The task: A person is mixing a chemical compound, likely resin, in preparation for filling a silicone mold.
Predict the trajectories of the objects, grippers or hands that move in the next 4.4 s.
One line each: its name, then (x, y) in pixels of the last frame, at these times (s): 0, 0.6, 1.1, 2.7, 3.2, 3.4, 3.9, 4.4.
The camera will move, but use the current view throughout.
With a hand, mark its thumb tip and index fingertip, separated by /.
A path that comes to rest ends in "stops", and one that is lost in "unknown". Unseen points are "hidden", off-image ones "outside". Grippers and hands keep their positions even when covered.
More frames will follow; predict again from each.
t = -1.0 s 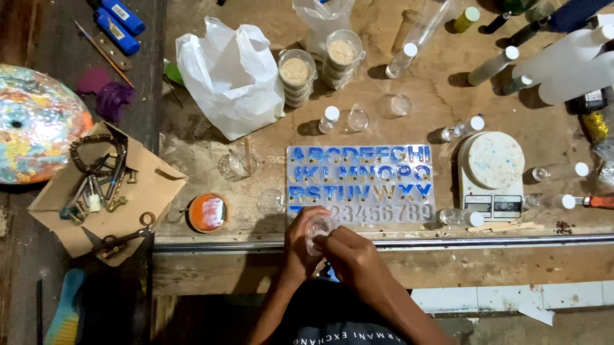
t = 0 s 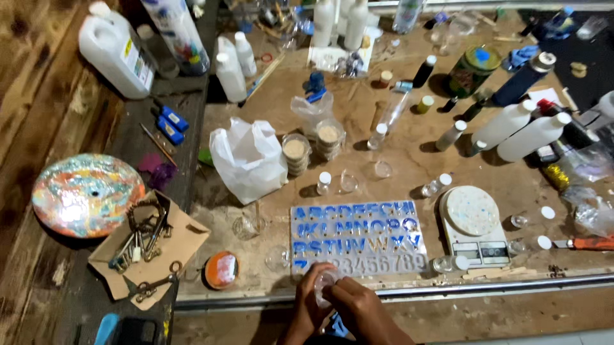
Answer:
small clear plastic mixing cup: (324, 287) (322, 286) (318, 282) (318, 274) (319, 272) (321, 272) (322, 282) (324, 285)
left hand: (347, 297)/(336, 272) (333, 294)/(333, 270) (337, 290)/(326, 267) (325, 275)/(327, 261) (321, 274)/(327, 263) (324, 274)/(329, 263) (323, 267)/(337, 264) (341, 289)/(334, 267)

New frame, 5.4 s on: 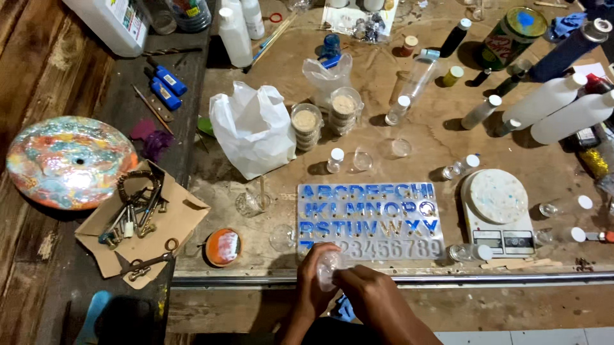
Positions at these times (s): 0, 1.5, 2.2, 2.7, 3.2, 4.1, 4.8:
small clear plastic mixing cup: (328, 269) (330, 272) (338, 280) (336, 288) (335, 283) (335, 283) (334, 278)
thin wooden stirring stick: hidden (338, 262) (352, 272) (346, 284) (343, 283) (342, 275) (339, 271)
left hand: (343, 275)/(339, 253) (353, 279)/(344, 253) (354, 297)/(353, 266) (351, 300)/(351, 278) (355, 298)/(349, 274) (354, 292)/(350, 267) (352, 282)/(344, 262)
right hand: (347, 283)/(339, 283) (348, 272)/(341, 265) (369, 283)/(355, 281) (363, 298)/(355, 295) (364, 299)/(353, 294) (357, 285)/(345, 277) (350, 290)/(336, 281)

